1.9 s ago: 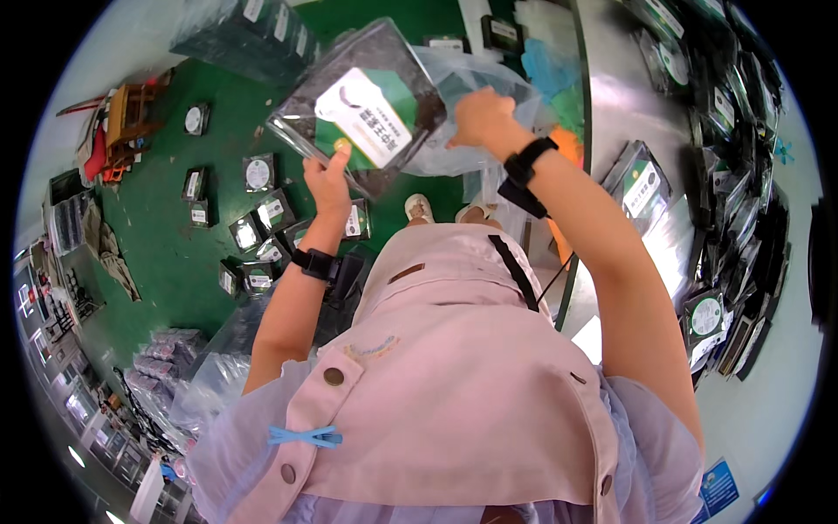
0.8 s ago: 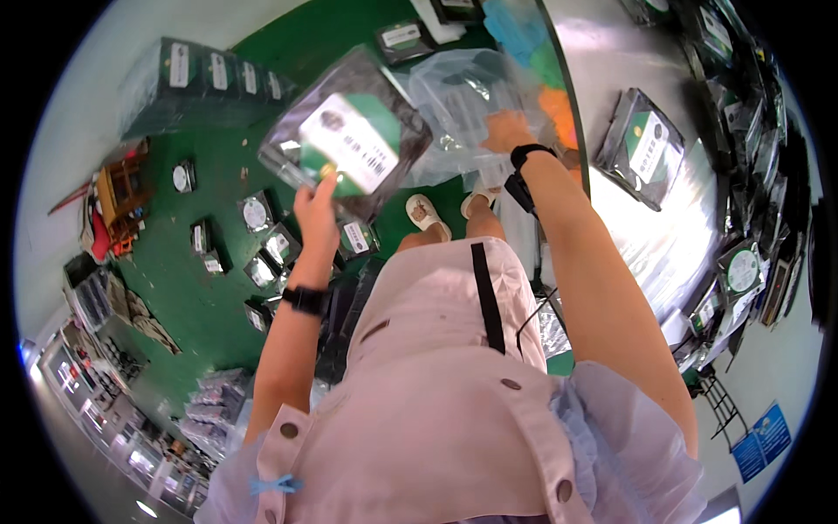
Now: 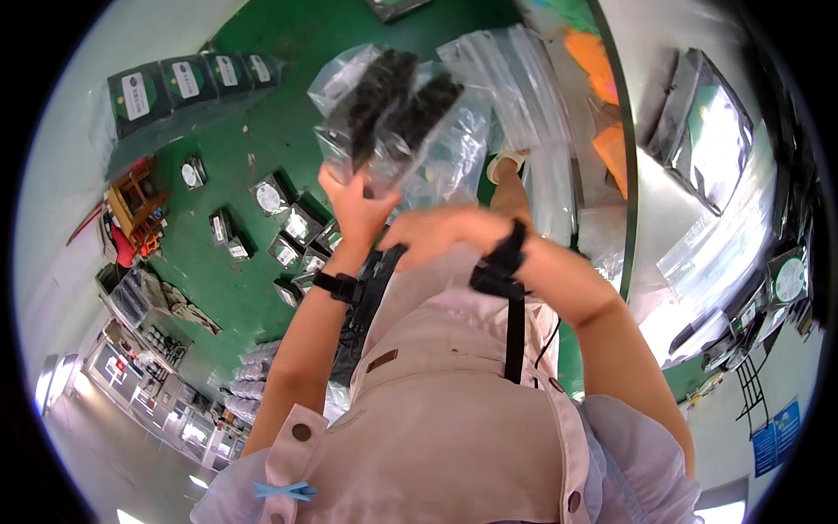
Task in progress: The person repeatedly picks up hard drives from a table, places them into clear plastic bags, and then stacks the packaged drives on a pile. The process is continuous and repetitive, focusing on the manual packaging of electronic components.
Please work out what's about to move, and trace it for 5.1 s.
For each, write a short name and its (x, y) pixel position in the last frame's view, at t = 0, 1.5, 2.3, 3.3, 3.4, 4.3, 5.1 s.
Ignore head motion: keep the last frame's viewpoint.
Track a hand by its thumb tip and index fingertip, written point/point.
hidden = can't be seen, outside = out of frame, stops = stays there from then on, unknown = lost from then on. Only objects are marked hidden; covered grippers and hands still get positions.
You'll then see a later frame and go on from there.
large clear plastic bag: (439, 151) (321, 145) (385, 150) (418, 135) (408, 146) (383, 117) (361, 124)
pair of dark labelled packets: (389, 115) (333, 109) (396, 160) (410, 147) hidden hidden hidden
dark packet with green and white label: (700, 131) (700, 131) (683, 120) (339, 118) (394, 128) (389, 112) hidden
left hand: (395, 187)/(369, 167) (298, 118)/(297, 139) (389, 202)/(380, 187) (329, 187)/(291, 167) (349, 183)/(333, 158) (388, 153)/(373, 135) (368, 164)/(354, 138)
right hand: (405, 266)/(391, 250) (372, 232)/(381, 234) (701, 152)/(715, 154) (413, 113)/(413, 99) (435, 84)/(439, 90) unknown

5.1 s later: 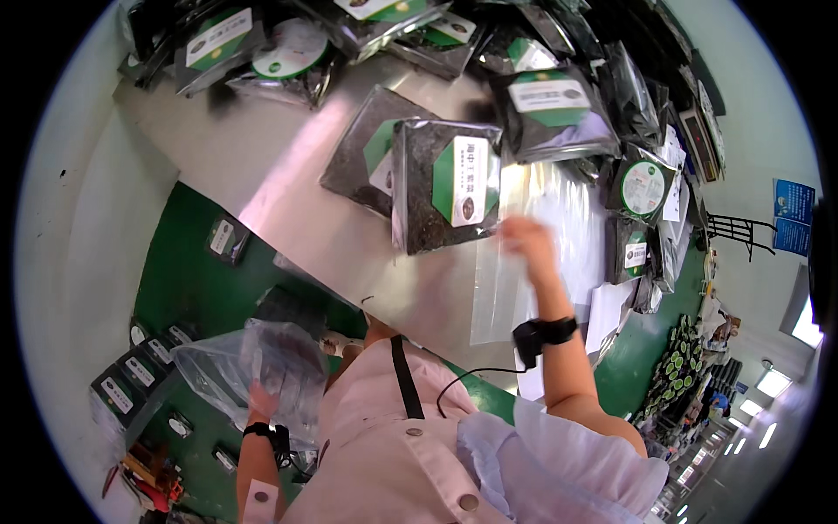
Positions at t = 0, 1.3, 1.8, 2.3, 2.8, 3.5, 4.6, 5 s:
large clear plastic bag: (255, 373) (237, 391) (265, 378) (247, 365) (257, 365) (260, 364) (266, 370) (253, 393)
dark packet with green and white label: (448, 183) (208, 387) (238, 395) (251, 368) (249, 363) (249, 365) (252, 371) (234, 388)
dark packet with green and white label: hidden hidden hidden hidden hidden (395, 74) (328, 223) (251, 384)
left hand: (276, 391)/(260, 379) (217, 417)/(194, 406) (249, 425)/(228, 423) (261, 382)/(243, 372) (264, 390)/(241, 372) (266, 391)/(244, 376) (240, 388)/(233, 375) (215, 389)/(224, 371)
right hand: (513, 219)/(505, 223) (225, 377)/(210, 356) (285, 367)/(273, 359) (251, 281)/(229, 264) (464, 65)/(479, 79) (436, 59)/(457, 61) (403, 219)/(354, 216) (263, 393)/(275, 390)

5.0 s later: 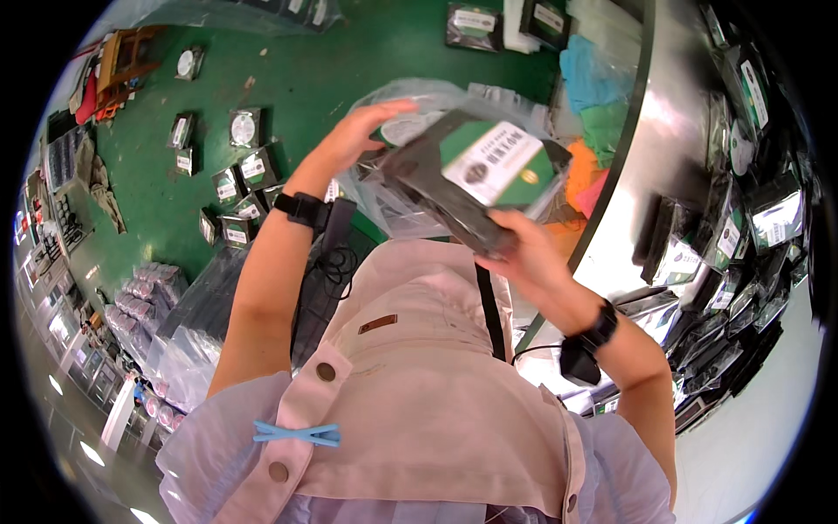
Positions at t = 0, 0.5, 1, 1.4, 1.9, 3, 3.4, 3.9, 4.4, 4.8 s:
large clear plastic bag: (419, 164) (428, 127) (393, 127) (375, 140) (354, 130) (311, 139) (372, 135) (357, 141) (380, 119) (380, 121)
dark packet with green and white label: (478, 177) (430, 105) (390, 89) (364, 95) (381, 130) hidden hidden hidden hidden hidden
left hand: (395, 105)/(413, 106) (398, 151)/(412, 106) (350, 113)/(359, 77) (354, 84)/(359, 62) (396, 187)/(395, 150) (331, 70)/(344, 41) (359, 101)/(374, 66) (415, 148)/(427, 92) (425, 187)/(429, 121) (428, 167)/(438, 98)
right hand: (499, 212)/(483, 212) (411, 196)/(400, 172) outside outside (376, 205)/(363, 232) (437, 66)/(449, 41) (302, 64)/(300, 72) (468, 189)/(472, 191) (409, 212)/(395, 241) (411, 224)/(404, 254)

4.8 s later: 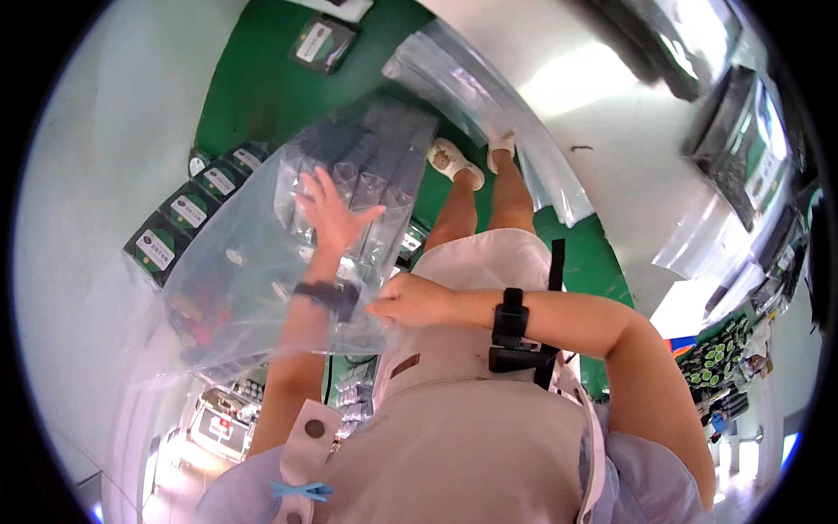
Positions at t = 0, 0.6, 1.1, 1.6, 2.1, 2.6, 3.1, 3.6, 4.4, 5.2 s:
large clear plastic bag: (308, 236) (279, 232) (279, 232) (279, 232) (279, 232) (279, 232) (279, 232) (279, 232) (303, 212) (290, 283)
dark packet with green and white label: outside outside outside outside (802, 272) (656, 211) (623, 157) (390, 454) (286, 272) (297, 256)
dark packet with green and white label: (740, 147) (740, 147) (738, 149) (645, 157) (597, 133) (591, 107) (605, 149) (438, 417) (320, 252) (320, 250)
left hand: (382, 210)/(321, 168) (255, 402)/(247, 384) (729, 156)/(696, 98) (630, 167)/(615, 135) (557, 150)/(549, 126) (556, 116)/(494, 56) (557, 41)/(552, 51) (341, 482)/outside (330, 287)/(305, 281) (339, 289)/(323, 272)
right hand: (366, 307)/(391, 323) (701, 142)/(732, 143) (756, 191)/(759, 154) outside unknown

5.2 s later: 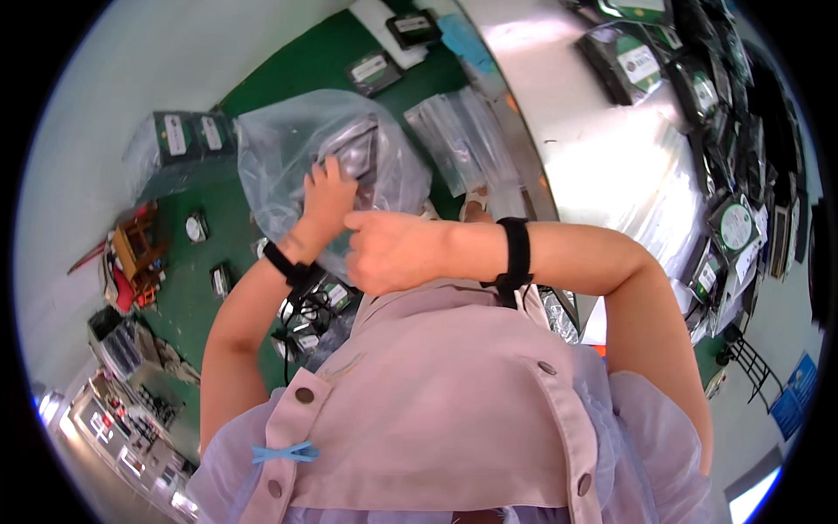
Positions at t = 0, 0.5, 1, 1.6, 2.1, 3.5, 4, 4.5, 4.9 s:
large clear plastic bag: (330, 170) (377, 151) (377, 151) (377, 151) (377, 151) (396, 145) (402, 161) (345, 206) (336, 190)
dark packet with green and white label: (623, 62) (613, 58) (640, 85) (575, 86) (575, 86) (284, 228) (404, 228) (368, 231) (357, 198)
dark packet with green and white label: (631, 8) (631, 8) outside (616, 11) (624, 55) (216, 222) (335, 211) (316, 211) (337, 174)
left hand: (354, 204)/(349, 184) (311, 210)/(285, 202) (590, 9)/(559, 8) outside/(523, 14) (559, 46)/(544, 36) (281, 280)/(245, 267) (365, 270)/(347, 253) (343, 264)/(327, 252) (347, 206)/(339, 186)
right hand: (382, 279)/(380, 269) (621, 81)/(638, 106) (642, 90)/(669, 88) (631, 31)/(636, 23) (662, 80)/(631, 72) (340, 138)/(355, 126) (366, 119)/(358, 126) (318, 131)/(311, 118) (263, 104)/(283, 97)

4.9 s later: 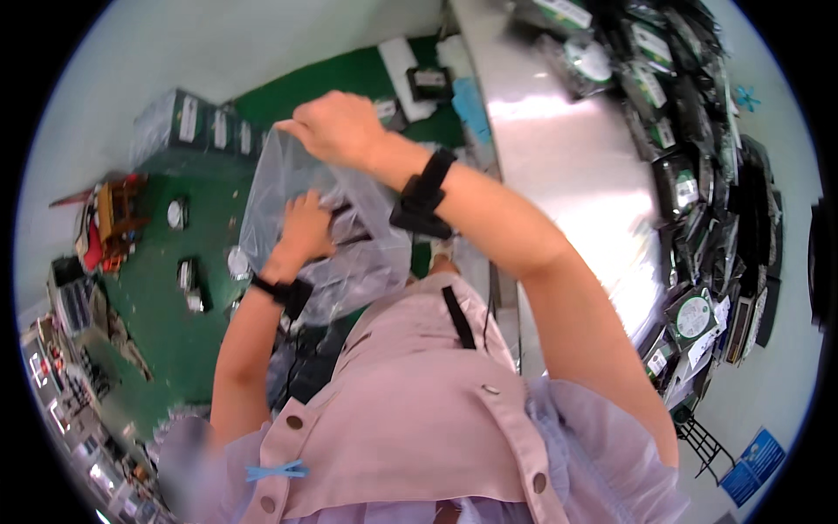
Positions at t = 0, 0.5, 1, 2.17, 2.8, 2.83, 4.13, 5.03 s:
large clear plastic bag: (327, 229) (338, 228) (332, 245) (329, 204) (325, 190) (326, 190) (309, 224) (326, 201)
dark packet with green and white label: (557, 13) (557, 13) (539, 5) (314, 274) (312, 271) (312, 275) (292, 187) hidden
left hand: (329, 240)/(327, 220) (342, 258)/(333, 205) (316, 329)/(291, 342) (284, 309)/(281, 287) (268, 293)/(257, 268) (262, 291)/(250, 266) (296, 149)/(294, 132) (322, 237)/(317, 217)
right hand: (287, 127)/(305, 126) (589, 59)/(602, 79) (560, 21)/(557, 22) (305, 176)/(331, 182) (289, 174)/(313, 174) (289, 173)/(312, 174) (244, 147)/(250, 133) (379, 305)/(384, 304)

